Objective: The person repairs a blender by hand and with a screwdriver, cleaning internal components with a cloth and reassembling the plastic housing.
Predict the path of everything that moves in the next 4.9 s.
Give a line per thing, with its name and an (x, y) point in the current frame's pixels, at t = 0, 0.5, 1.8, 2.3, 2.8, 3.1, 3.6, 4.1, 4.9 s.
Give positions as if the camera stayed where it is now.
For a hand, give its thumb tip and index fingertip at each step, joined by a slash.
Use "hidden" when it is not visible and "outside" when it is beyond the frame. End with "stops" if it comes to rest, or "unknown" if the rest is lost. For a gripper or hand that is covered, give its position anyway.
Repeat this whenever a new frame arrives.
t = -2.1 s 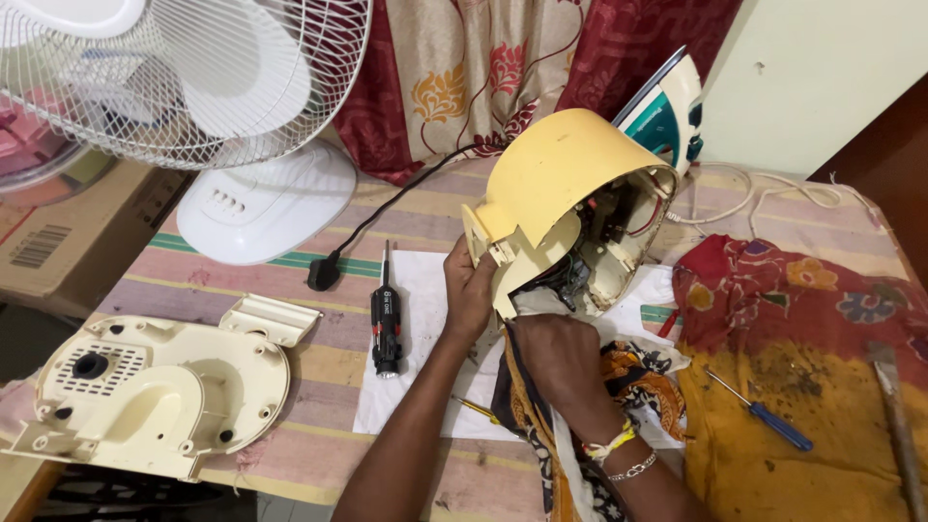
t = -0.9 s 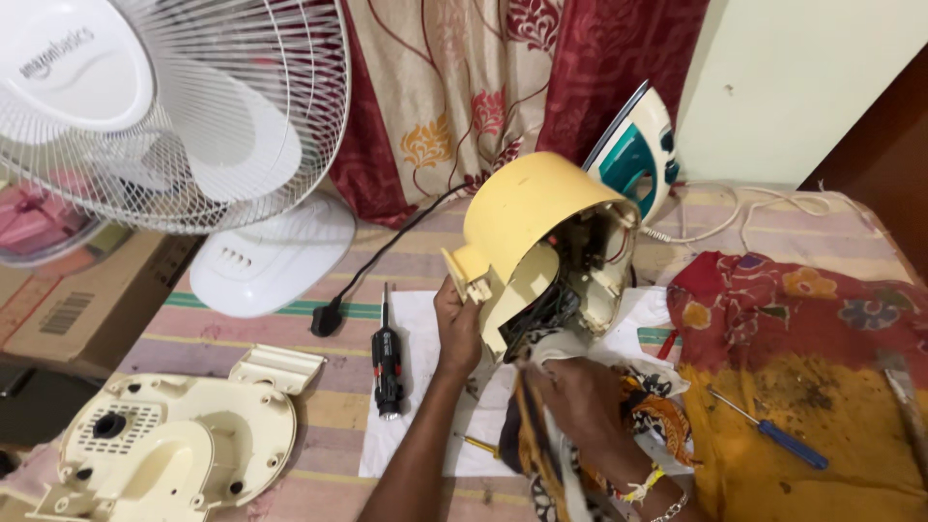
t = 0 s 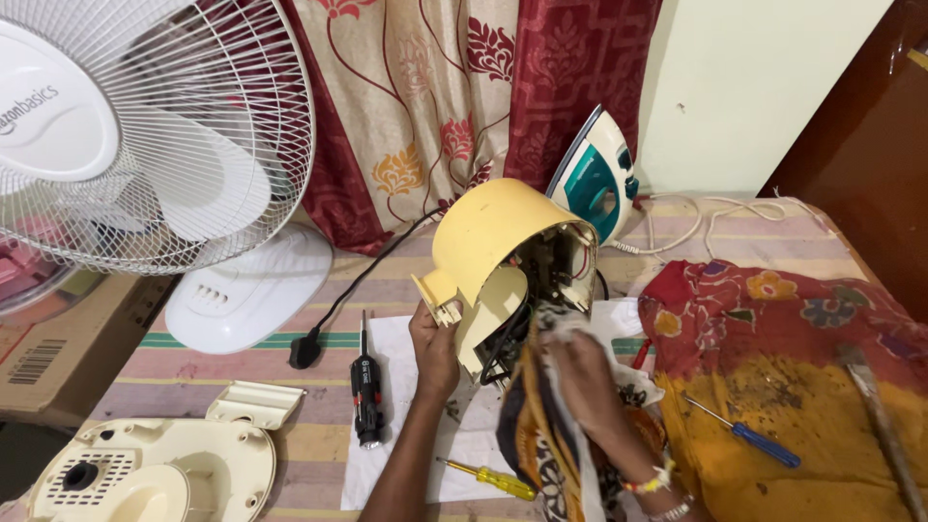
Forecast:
yellow blender housing: (510, 273) (507, 274) (471, 278) (452, 288) (451, 291) (452, 289) (453, 288) (458, 289) (467, 288)
orange, black and white patterned cloth: (563, 428) (563, 459) (585, 438) (578, 422) (578, 425) (577, 429) (575, 437) (578, 429) (585, 434)
left hand: (458, 306)/(459, 290) (456, 316)/(454, 298) (434, 304)/(428, 287) (429, 308)/(419, 291) (425, 311)/(417, 297) (425, 310)/(418, 296) (428, 308)/(409, 293) (429, 305)/(415, 293) (432, 309)/(427, 296)
right hand: (549, 339)/(544, 367) (511, 393)/(537, 409) (525, 383)/(518, 361) (489, 417)/(480, 389) (468, 405)/(474, 350) (474, 391)/(476, 373) (482, 420)/(481, 411) (464, 438)/(465, 380) (472, 401)/(464, 385)

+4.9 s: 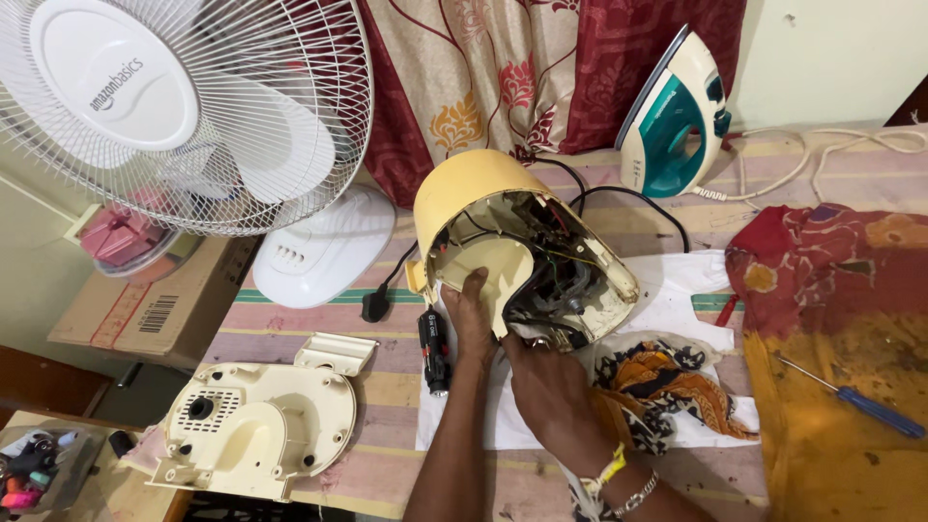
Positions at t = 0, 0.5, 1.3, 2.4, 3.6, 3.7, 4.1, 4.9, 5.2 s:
yellow blender housing: (516, 246) (513, 251) (512, 252) (510, 248) (509, 245) (507, 245) (548, 224) (539, 224) (547, 232)
orange, black and white patterned cloth: (645, 399) (646, 398) (606, 421) (590, 432) (605, 451) (629, 436) (618, 447) (618, 422) (622, 421)
left hand: (480, 271)/(475, 256) (476, 273)/(470, 261) (479, 272)/(463, 263) (476, 275)/(464, 262) (479, 271)/(455, 256) (481, 268)/(461, 251) (508, 251)/(482, 253) (501, 252)/(475, 253) (498, 260)/(500, 252)
right hand: (523, 363)/(515, 346) (526, 353)/(515, 338) (533, 389)/(528, 356) (542, 379)/(531, 349) (593, 382)/(600, 347) (637, 360)/(649, 331) (589, 354)/(590, 335) (607, 328)/(607, 281) (596, 321)/(608, 251)

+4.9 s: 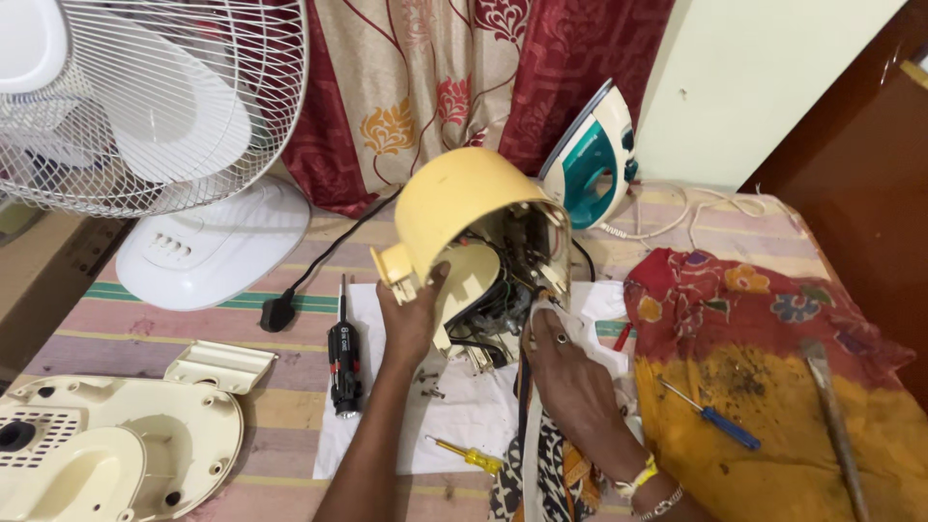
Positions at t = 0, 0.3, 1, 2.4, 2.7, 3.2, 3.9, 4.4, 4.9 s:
orange, black and white patterned cloth: (544, 442) (547, 441) (536, 451) (513, 420) (514, 423) (510, 424) (519, 413) (518, 421) (520, 421)
left hand: (443, 268)/(412, 266) (439, 276)/(442, 268) (441, 274)/(420, 263) (442, 277)/(440, 270) (441, 273)/(435, 269) (443, 274)/(413, 274) stops
right hand: (538, 352)/(544, 307) (529, 344)/(548, 279) (533, 333)/(528, 310) (533, 333)/(519, 321) (525, 338)/(505, 335) (522, 340)/(518, 321) (545, 326)/(541, 303) (543, 334)/(533, 298) (525, 337)/(523, 307)

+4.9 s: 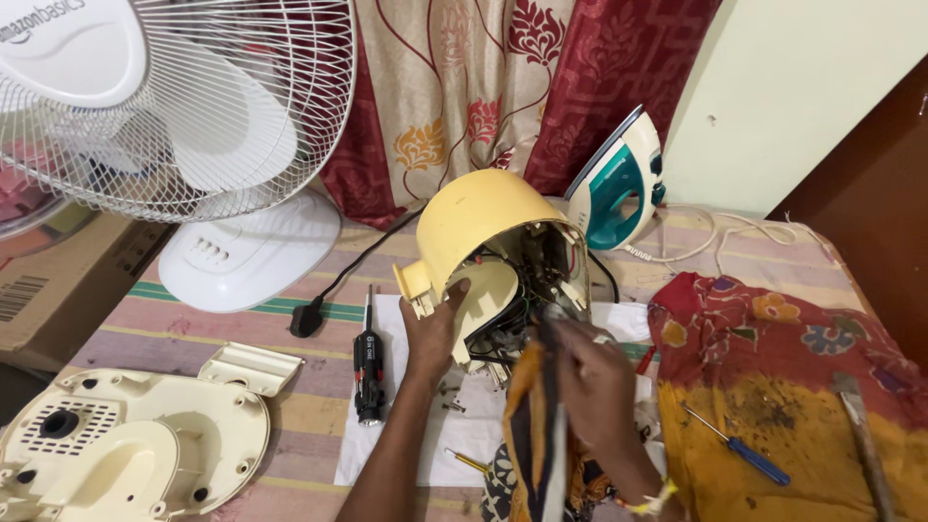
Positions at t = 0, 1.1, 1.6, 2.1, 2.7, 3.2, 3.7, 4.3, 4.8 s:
yellow blender housing: (499, 265) (504, 266) (495, 259) (492, 269) (449, 370) (473, 279) (500, 262) (488, 264) (499, 269)
orange, black and white patterned cloth: (539, 432) (541, 426) (538, 452) (610, 437) (623, 487) (542, 426) (544, 422) (531, 431) (527, 413)
left hand: (464, 285)/(430, 281) (468, 285)/(434, 282) (459, 282)/(431, 279) (458, 292)/(447, 300) (424, 369)/(418, 356) (431, 301)/(443, 294) (460, 282)/(431, 278) (452, 282)/(442, 274) (458, 289)/(425, 288)
right hand: (545, 349)/(544, 319) (564, 355)/(557, 328) (509, 360)/(504, 336) (711, 436)/(710, 424) (719, 441)/(735, 425) (567, 398)/(562, 362) (581, 360)/(581, 343) (515, 337)/(518, 315) (536, 355)/(539, 330)

